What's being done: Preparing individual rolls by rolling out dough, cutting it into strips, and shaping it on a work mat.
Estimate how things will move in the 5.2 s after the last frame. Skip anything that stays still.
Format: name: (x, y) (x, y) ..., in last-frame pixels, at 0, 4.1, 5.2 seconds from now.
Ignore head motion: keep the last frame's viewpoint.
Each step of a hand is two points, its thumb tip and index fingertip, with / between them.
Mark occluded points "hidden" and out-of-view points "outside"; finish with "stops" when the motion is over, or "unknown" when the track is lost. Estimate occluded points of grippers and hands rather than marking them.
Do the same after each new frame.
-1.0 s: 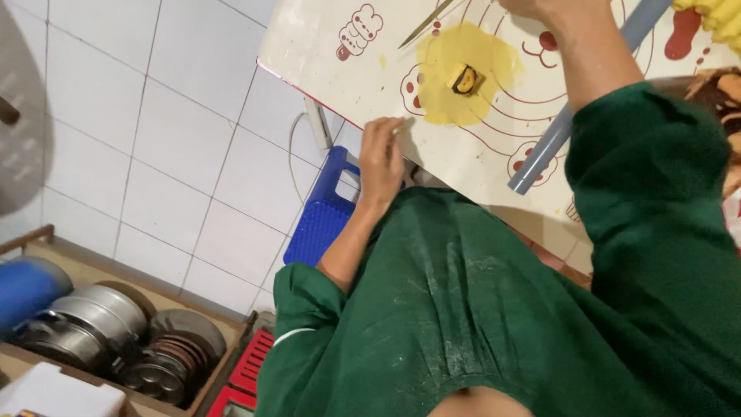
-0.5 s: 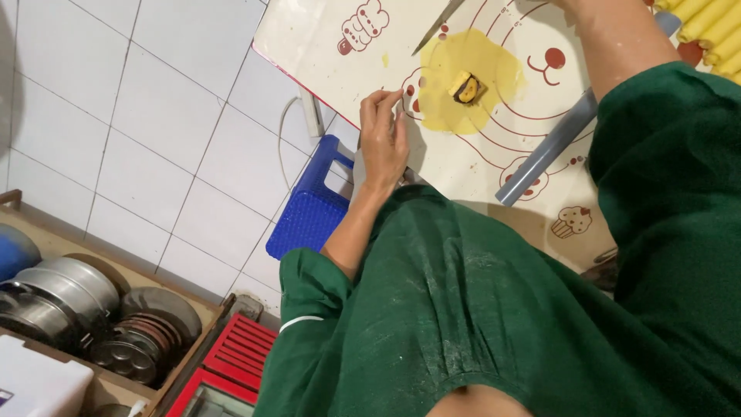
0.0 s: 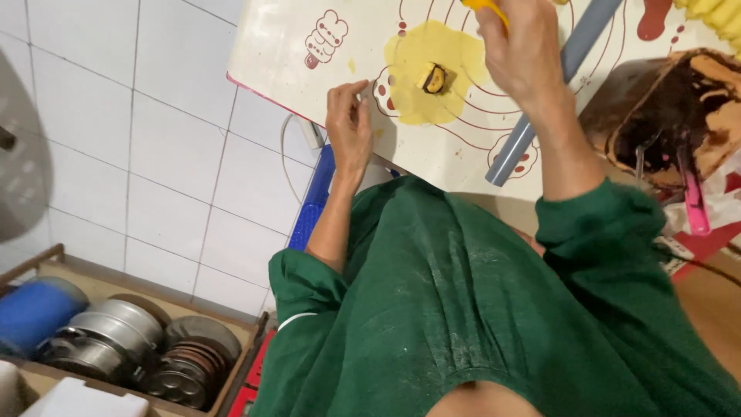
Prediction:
left hand: (364, 97)/(369, 84) (397, 53)/(395, 55) (450, 80)/(399, 51)

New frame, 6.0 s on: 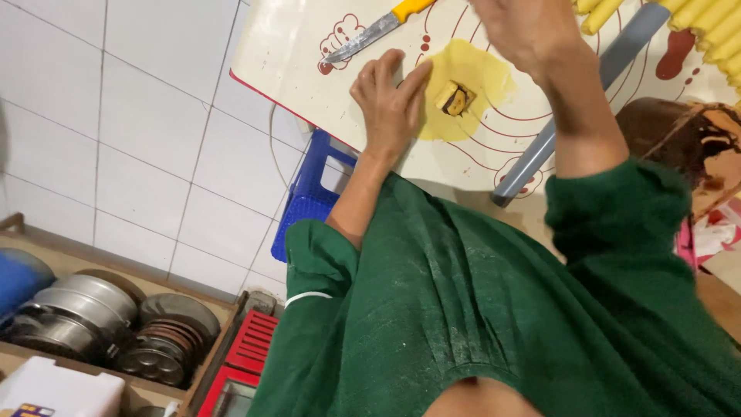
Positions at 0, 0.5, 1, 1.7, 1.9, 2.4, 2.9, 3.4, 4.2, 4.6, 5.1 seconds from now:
gray pipe rolling pin: (585, 102) (591, 123) (598, 124) (422, 70) (421, 74) (413, 86) (406, 76) (391, 78) (393, 126) (388, 134) (384, 133)
left hand: (418, 76)/(426, 65) (410, 85)/(424, 51) (476, 197)/(471, 143) (395, 140)/(382, 105) (391, 149)/(380, 117) (383, 156)/(373, 126) (383, 148)/(361, 117) (376, 142)/(346, 110) (392, 184)/(373, 161) (399, 190)/(380, 167) (405, 190)/(390, 182)

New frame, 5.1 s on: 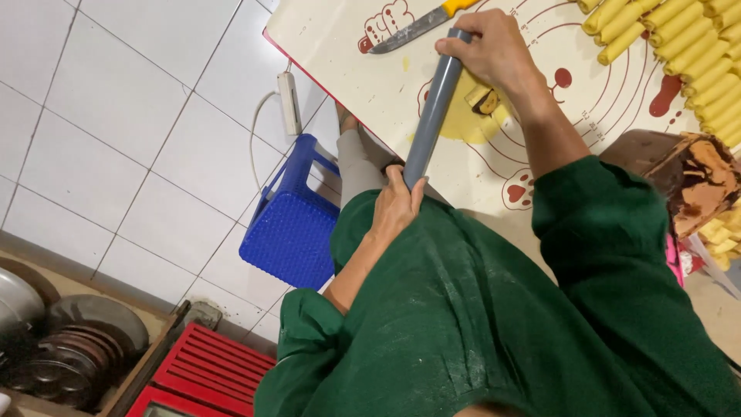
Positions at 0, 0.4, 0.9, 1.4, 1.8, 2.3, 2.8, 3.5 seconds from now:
gray pipe rolling pin: (435, 109) (415, 117) (446, 110) (439, 106) (433, 80) (458, 80) (452, 57) (569, 33)
left hand: (423, 183)/(406, 175) (399, 185)/(391, 179) (417, 184)/(405, 167) (413, 166)/(408, 180) (391, 153)/(377, 144) (390, 106)/(385, 82) (391, 77)/(370, 54) outside
right hand: (438, 43)/(456, 54) (436, 30)/(439, 28) (477, 43)/(493, 51) (451, 32)/(478, 36) outside/(516, 7) (538, 55)/(536, 69) (527, 27)/(537, 48) (549, 85)/(584, 70)

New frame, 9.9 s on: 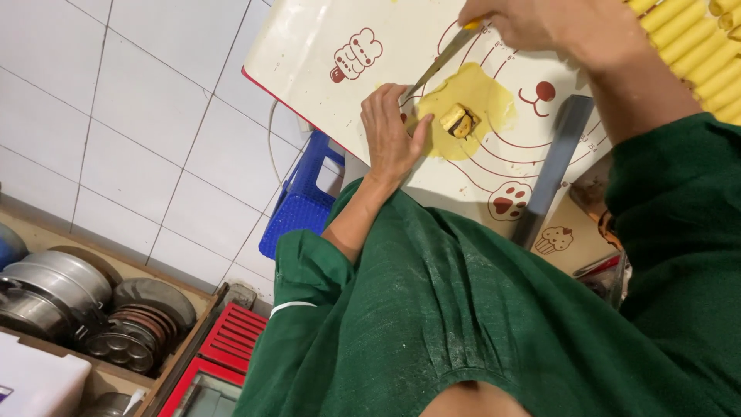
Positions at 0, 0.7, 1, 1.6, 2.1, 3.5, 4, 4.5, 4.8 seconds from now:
yellow dough sheet with banana filling: (465, 114) (465, 114) (463, 119) (461, 121) (465, 122) (467, 124) (472, 117) (471, 132) (471, 132)
left hand: (430, 112)/(406, 88) (428, 107)/(410, 95) (427, 100)/(425, 98) (436, 109)/(438, 110) (454, 127)/(448, 117) (462, 132)/(469, 126) (478, 162)/(464, 121) (421, 85)/(425, 64) (441, 65)/(473, 55)

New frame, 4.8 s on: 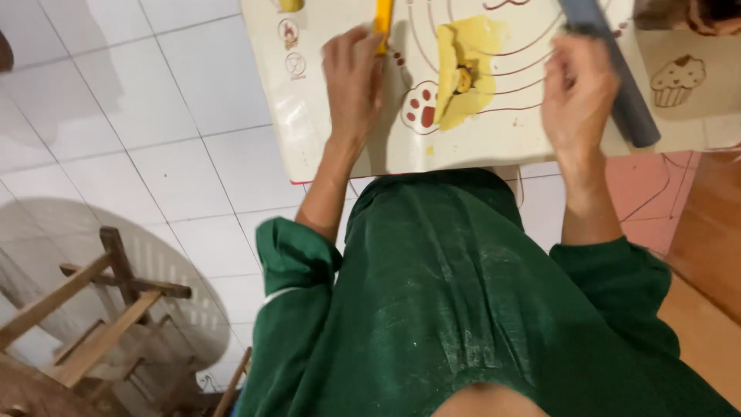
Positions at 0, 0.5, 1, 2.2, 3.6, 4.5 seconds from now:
gray pipe rolling pin: (610, 52) (602, 62) (511, 87) (488, 90) (572, 88) (571, 115)
left hand: (373, 63)/(383, 35) (421, 67)/(485, 45) (420, 60)/(486, 53) (443, 48)/(504, 42) (434, 75)/(489, 60) (451, 23)/(474, 14)
right hand: (561, 60)/(557, 35) (590, 59)/(632, 24) (503, 122)/(527, 106) (478, 111)/(507, 86) (554, 102)/(603, 78) (480, 91)/(491, 68)

